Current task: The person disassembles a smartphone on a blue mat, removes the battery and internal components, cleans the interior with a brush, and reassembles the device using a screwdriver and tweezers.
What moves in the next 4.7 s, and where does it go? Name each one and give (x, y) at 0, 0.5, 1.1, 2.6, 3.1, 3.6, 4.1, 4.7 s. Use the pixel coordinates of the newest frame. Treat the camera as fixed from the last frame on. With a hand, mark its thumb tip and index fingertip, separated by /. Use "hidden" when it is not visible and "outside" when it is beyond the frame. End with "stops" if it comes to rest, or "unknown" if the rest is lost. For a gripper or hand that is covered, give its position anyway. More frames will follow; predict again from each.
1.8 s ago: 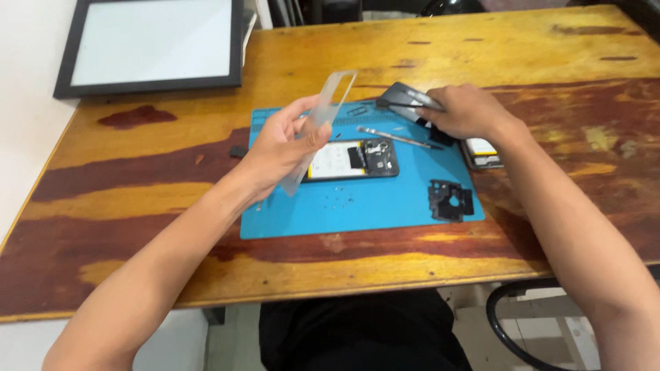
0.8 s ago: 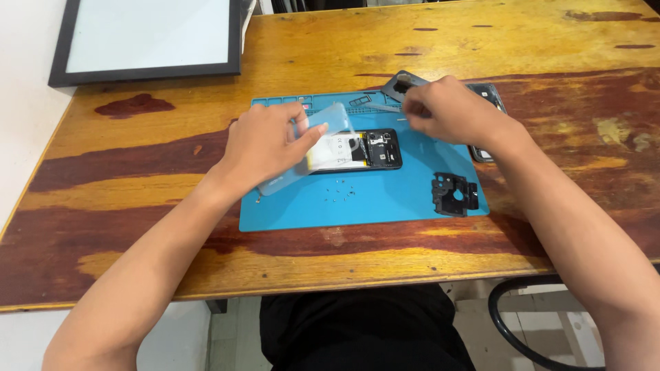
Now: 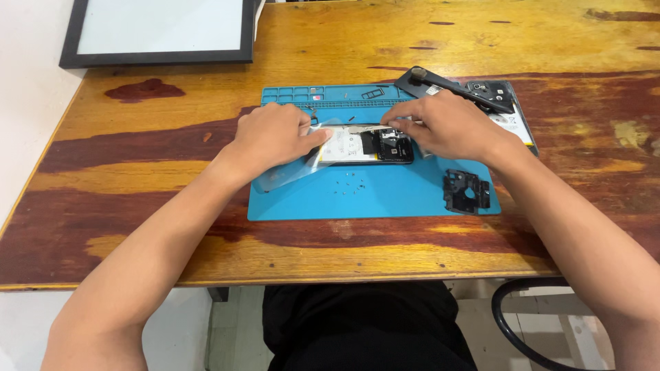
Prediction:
flat metal pry tool: (371, 128) (360, 128) (357, 125) (359, 134) stops
left hand: (328, 137)/(293, 146) (328, 135)/(293, 146) (328, 135)/(294, 146) (326, 156)/(283, 151) (327, 156)/(285, 150) stops
right hand: (394, 124)/(383, 121) (385, 128)/(379, 125) (375, 121)/(378, 122) (370, 129)/(392, 127) (375, 126)/(397, 128) (374, 128)/(398, 127) (373, 128)/(400, 131) (368, 128)/(398, 131)

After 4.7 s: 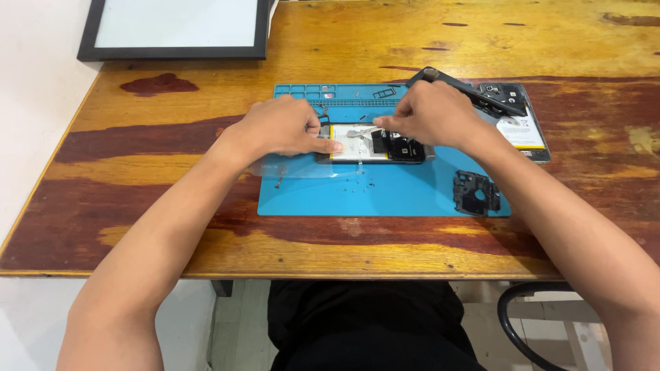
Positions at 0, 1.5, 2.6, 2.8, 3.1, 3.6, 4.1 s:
clear plastic phone cover: (305, 164) (307, 163) (333, 102) (333, 110) (319, 109) stops
flat metal pry tool: (368, 131) (372, 133) (393, 60) (398, 76) (389, 128) (380, 132) (381, 133)
left hand: (340, 155)/(294, 150) (340, 152)/(294, 150) (341, 120)/(312, 109) (325, 112)/(344, 114) (302, 127)/(349, 135) stops
right hand: (378, 125)/(406, 130) (383, 128)/(416, 135) (408, 56)/(420, 92) (413, 72)/(429, 104) (399, 121)/(430, 130) (391, 128)/(418, 127) (389, 131)/(418, 130)

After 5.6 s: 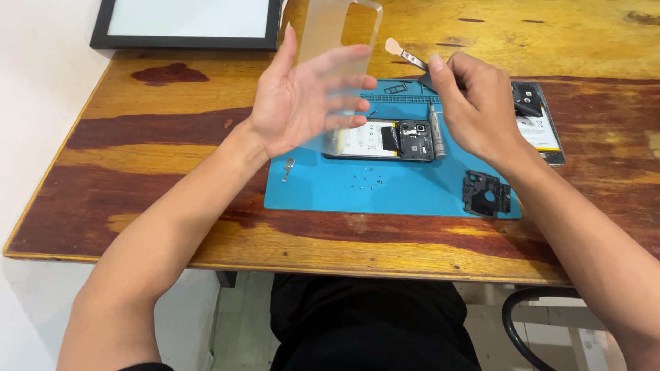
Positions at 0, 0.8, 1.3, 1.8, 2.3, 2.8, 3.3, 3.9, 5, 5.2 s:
clear plastic phone cover: (335, 72) (337, 104) (343, 108) (343, 108) (342, 94) (346, 168) (347, 178) (346, 177) (350, 182) (350, 182)
flat metal pry tool: (411, 59) (423, 114) (384, 134) (389, 133) (395, 116) (411, 115) (399, 133) (395, 139) stops
left hand: (283, 26)/(370, 48) (347, 94)/(333, 83) (351, 106)/(333, 90) (351, 105)/(335, 90) (350, 89)/(338, 79) (336, 166)/(335, 163) (333, 171)/(336, 165) (332, 173)/(345, 166) (335, 180)/(351, 169) (335, 181)/(350, 171)
right hand: (434, 61)/(449, 97) (400, 119)/(431, 119) (390, 134)/(419, 133) (386, 142)/(410, 135) (407, 115)/(440, 126) (428, 111)/(456, 116) (415, 128)/(449, 133) (407, 136)/(434, 138) (401, 135)/(431, 141) (401, 133)/(433, 140)

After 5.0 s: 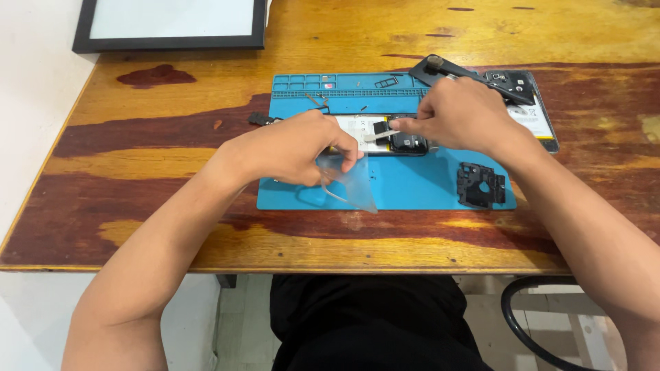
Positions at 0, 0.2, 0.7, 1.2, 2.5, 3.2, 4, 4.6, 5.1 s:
clear plastic phone cover: (342, 180) (343, 181) (347, 184) (342, 183) (342, 182) (262, 99) stops
flat metal pry tool: (385, 134) (385, 133) (379, 131) (389, 137) (383, 137) (458, 96) (453, 104) stops
gray precision screwdriver: (436, 135) (436, 135) (436, 135) (436, 135) (436, 135) (436, 135) (432, 120) (462, 86) (467, 88)
left hand: (329, 178)/(344, 167) (329, 180)/(344, 169) (331, 179)/(347, 170) (326, 182)/(343, 170) (326, 176)/(345, 168) (256, 90)/(244, 78) (336, 184)/(342, 172) (349, 173)/(346, 168) (315, 98)/(307, 96)
right hand: (394, 131)/(425, 136) (394, 129)/(427, 135) (387, 126)/(423, 134) (396, 133)/(428, 139) (397, 132)/(429, 141) (480, 100)/(494, 86) (436, 139)/(450, 131) (462, 84)/(469, 75) (462, 79)/(470, 74)

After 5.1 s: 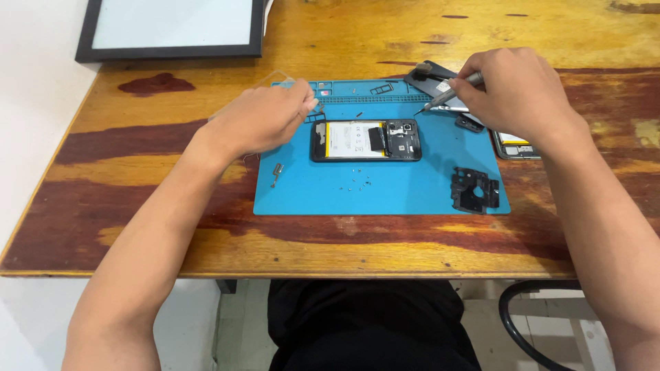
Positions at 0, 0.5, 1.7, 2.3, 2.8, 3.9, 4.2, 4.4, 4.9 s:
gray precision screwdriver: (452, 93) (447, 96) (432, 76) (440, 67) (429, 96) (432, 111) stops
left hand: (311, 102)/(304, 101) (344, 109)/(341, 120) (383, 87)/(384, 107) (395, 99)/(394, 110) (413, 119)/(415, 137) (416, 128)/(415, 154) (415, 128)/(414, 155) (414, 128)/(414, 154) (412, 122)/(414, 145)
right hand: (456, 83)/(464, 77) (454, 83)/(464, 81) (436, 63)/(449, 64) (438, 60)/(464, 36) (426, 89)/(427, 57) (422, 113)/(436, 93) (422, 113)/(434, 94) (425, 116)/(433, 98) (425, 107)/(440, 97)

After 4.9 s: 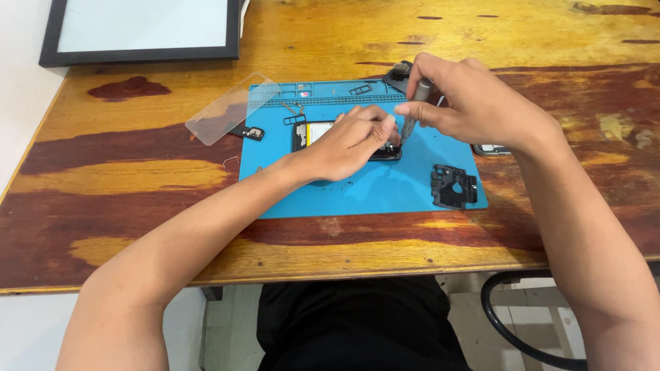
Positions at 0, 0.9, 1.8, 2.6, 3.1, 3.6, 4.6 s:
gray precision screwdriver: (415, 109) (405, 123) (409, 125) (406, 128) (405, 132) (413, 79) (408, 81)
left hand: (391, 124)/(394, 146) (358, 119)/(357, 116) (337, 173)/(333, 168) (386, 80)/(385, 94) (375, 78)/(374, 96) (371, 75)/(370, 98) (371, 80)/(376, 98)
right hand: (403, 108)/(417, 98) (394, 87)/(389, 85) (397, 90)/(400, 89) (388, 102)/(391, 101) (388, 103)/(401, 102) (412, 54)/(427, 62) (405, 56)/(419, 62)

